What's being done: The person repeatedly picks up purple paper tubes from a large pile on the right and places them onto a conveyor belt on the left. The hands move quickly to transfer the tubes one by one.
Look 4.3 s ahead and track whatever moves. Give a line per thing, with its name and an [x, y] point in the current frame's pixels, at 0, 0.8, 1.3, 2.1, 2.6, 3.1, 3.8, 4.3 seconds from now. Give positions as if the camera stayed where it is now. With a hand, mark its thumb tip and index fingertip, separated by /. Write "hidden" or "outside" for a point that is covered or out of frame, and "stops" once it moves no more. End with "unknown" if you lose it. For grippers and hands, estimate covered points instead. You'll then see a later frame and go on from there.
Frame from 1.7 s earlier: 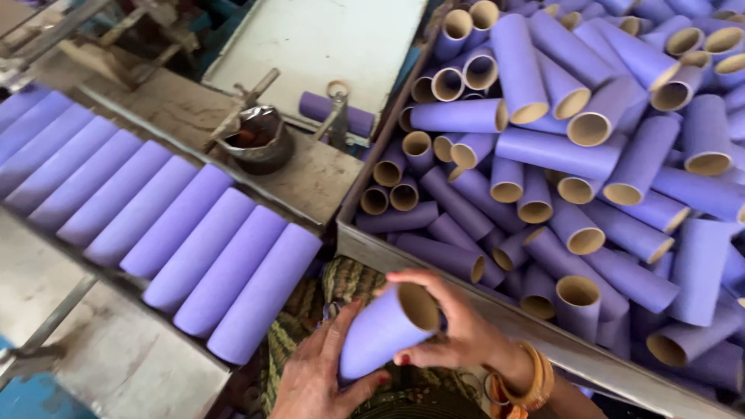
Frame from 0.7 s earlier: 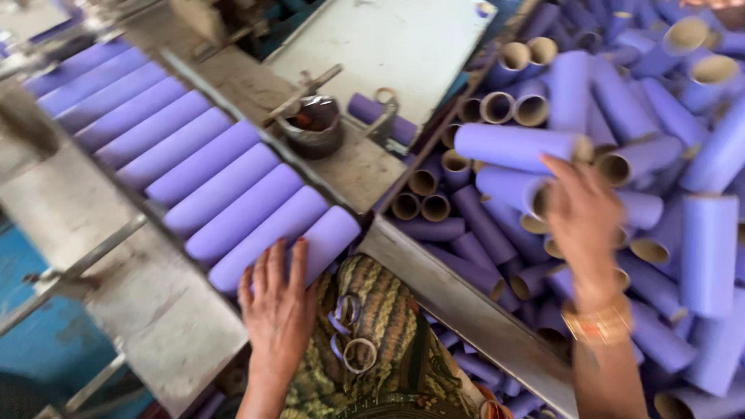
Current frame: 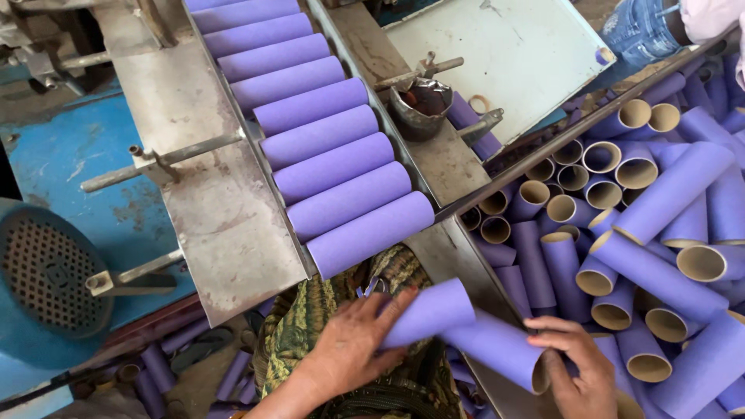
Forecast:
purple paper tube: [419, 317] [369, 223] [381, 206] stops
purple paper tube: [495, 347] [468, 339] [458, 312] [388, 228] [432, 222] stops
purple paper tube: hidden hidden hidden [663, 276] [576, 332] [451, 293] [380, 233] [344, 169]
purple paper tube: hidden hidden hidden hidden hidden hidden [648, 271] [469, 356]
purple paper tube: hidden hidden hidden hidden hidden hidden [630, 312] [568, 417]
left hand: [403, 357]/[413, 287] [374, 257]/[386, 212] [421, 354]/[435, 282] [367, 242]/[393, 196] [410, 294]/[408, 240] [397, 325]/[408, 257] [362, 261]/[365, 216] [407, 341]/[413, 307]
right hand: [543, 349]/[534, 339] [519, 341]/[513, 333] [524, 294]/[523, 277] [617, 288]/[669, 276] [534, 385]/[591, 338] [545, 319]/[556, 286] [625, 321]/[626, 296] [531, 399]/[508, 381]

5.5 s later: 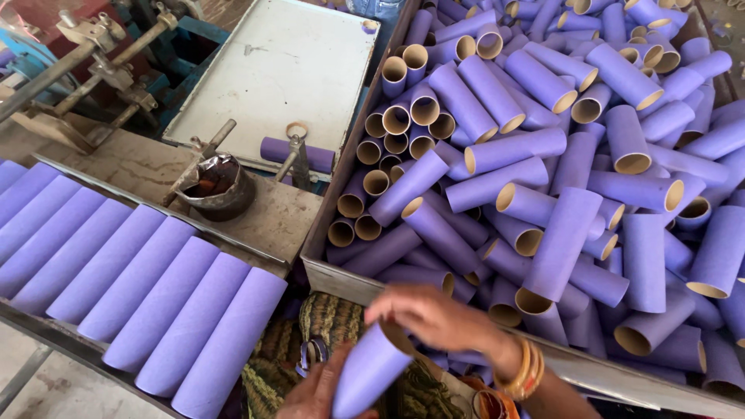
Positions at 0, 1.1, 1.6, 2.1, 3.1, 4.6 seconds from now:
purple paper tube: [370, 370] [223, 330] [119, 288] stops
purple paper tube: hidden [450, 299] [337, 381] [249, 336] [150, 308] [150, 308]
purple paper tube: hidden hidden [457, 160] [484, 164] [292, 365] [184, 325]
left hand: [368, 405]/[343, 335] [256, 341]/[218, 302] outside/[318, 345] [281, 358]/[238, 317] [323, 386]/[280, 333] [357, 394]/[332, 331]
right hand: [394, 314]/[372, 307] [470, 310]/[518, 254] [366, 405]/[344, 317] [411, 180]/[419, 142] [405, 295]/[396, 263] [414, 358]/[407, 289]

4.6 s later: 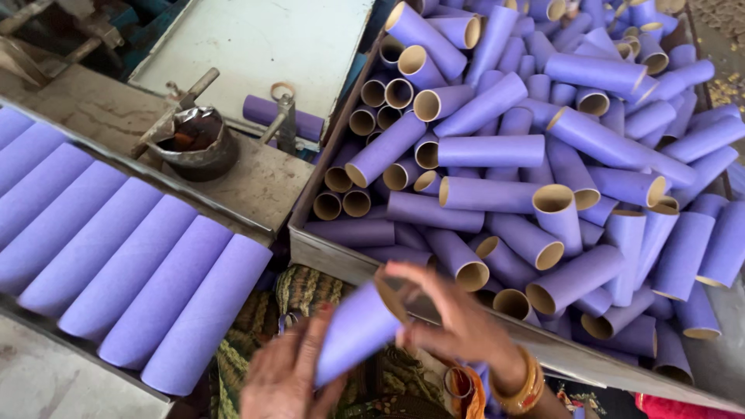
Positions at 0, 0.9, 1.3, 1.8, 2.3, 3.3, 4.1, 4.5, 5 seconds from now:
purple paper tube: [355, 329] [46, 248] stops
purple paper tube: hidden [483, 273] [316, 318] [237, 301] [222, 300] [82, 268] stops
purple paper tube: [491, 151] [491, 151] [491, 151] [481, 216] [485, 271] [255, 318] [154, 288] stops
purple paper tube: hidden hidden hidden hidden hidden [421, 214] [360, 336] [282, 319] [210, 286]
purple paper tube: hidden hidden hidden hidden hidden hidden [425, 169] [443, 152] [492, 180]
left hand: [339, 370]/[319, 306] [304, 350]/[269, 296] [315, 357]/[286, 296] [258, 330]/[222, 285] [236, 336]/[196, 297] [272, 350]/[235, 300] [358, 383]/[314, 317] [283, 360]/[249, 308] [227, 328]/[193, 284]
right hand: [402, 338]/[399, 270] [490, 293]/[524, 242] [389, 272]/[387, 220] [424, 217]/[411, 179] [489, 288]/[544, 234] [446, 190]/[451, 170] [438, 322]/[440, 319] [428, 207]/[422, 175] [551, 202]/[538, 174]

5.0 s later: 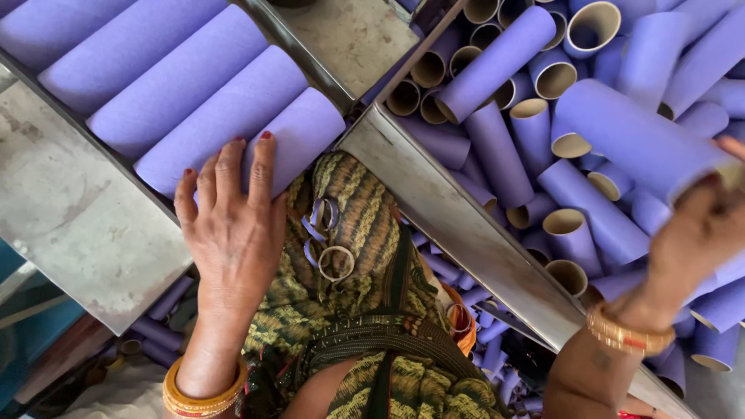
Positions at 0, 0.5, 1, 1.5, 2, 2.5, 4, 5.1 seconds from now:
purple paper tube: [283, 143] outside stops
purple paper tube: [640, 140] [403, 250] [324, 165] [277, 158] [110, 6] stops
purple paper tube: hidden [514, 155] [506, 141] [579, 190] [359, 234] [334, 208] [112, 21] [112, 21]
purple paper tube: [496, 64] [496, 64] [496, 64] [496, 64] [496, 64] [471, 76] [312, 156] [150, 65]
purple paper tube: hidden hidden hidden hidden hidden hidden [487, 162] [424, 259]
left hand: [284, 195]/[266, 134] [366, 285]/[370, 221] [322, 221]/[305, 153] [280, 200]/[251, 143] [358, 284]/[331, 200] [323, 241]/[329, 177] [305, 209]/[279, 138] [403, 275]/[428, 224]
right hand: [701, 192]/[709, 152] [476, 212]/[455, 191] [481, 144]/[480, 119] [643, 220]/[645, 213] [429, 178]/[421, 163] [437, 107]/[423, 64] [478, 173]/[486, 132] [488, 290]/[504, 218]

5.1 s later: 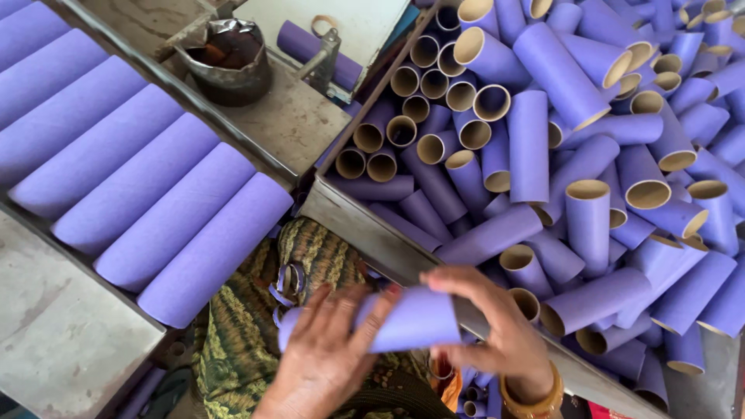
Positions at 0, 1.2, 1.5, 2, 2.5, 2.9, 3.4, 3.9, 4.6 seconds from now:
purple paper tube: [378, 320] [235, 227] [157, 209] stops
purple paper tube: hidden [464, 288] [359, 317] [293, 263] [219, 236] [222, 241] [153, 221] stops
purple paper tube: hidden hidden [388, 177] [388, 177] [388, 177] [374, 164] [439, 149] [375, 279] [147, 192]
purple paper tube: hidden hidden [409, 199] [409, 199] [409, 199] [400, 193] [444, 188] [413, 312] [368, 312]
left hand: [370, 335]/[383, 284] [267, 257]/[245, 205] [355, 362]/[330, 273] [293, 302]/[258, 244] [239, 254]/[223, 204] [247, 274]/[214, 232] [308, 311]/[287, 272] [350, 324]/[335, 262] [321, 312]/[288, 254]
right hand: [445, 339]/[449, 269] [534, 311]/[547, 310] [418, 308]/[423, 296] [418, 191]/[418, 154] [419, 191]/[420, 165] [410, 196]/[398, 187] [480, 181]/[476, 180] [458, 294]/[464, 292] [417, 296]/[412, 300]

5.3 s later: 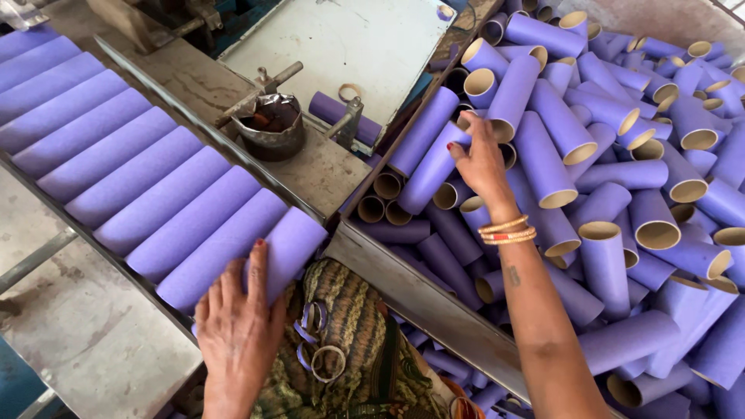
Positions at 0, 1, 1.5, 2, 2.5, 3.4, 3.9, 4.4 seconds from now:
purple paper tube: [279, 258] [175, 213] stops
purple paper tube: [434, 168] [324, 284] [269, 260] [258, 264] [208, 237] stops
purple paper tube: hidden hidden [418, 188] [478, 205] [316, 415] [307, 252] stops
purple paper tube: hidden hidden [450, 197] [468, 238] [428, 383] [368, 354] [282, 280] [263, 263]
left hand: [282, 295]/[255, 242] [313, 328]/[294, 270] [267, 300]/[242, 250] [275, 298]/[247, 252] [375, 394]/[380, 320] [335, 357]/[321, 291] [291, 309]/[263, 250] [268, 294]/[255, 244]
right hand: [445, 149]/[460, 116] [416, 234]/[416, 211] [418, 198]/[416, 193] [536, 244]/[526, 217] [481, 360]/[463, 330] [421, 333]/[403, 324] [476, 226]/[470, 202] [469, 222]/[462, 207]

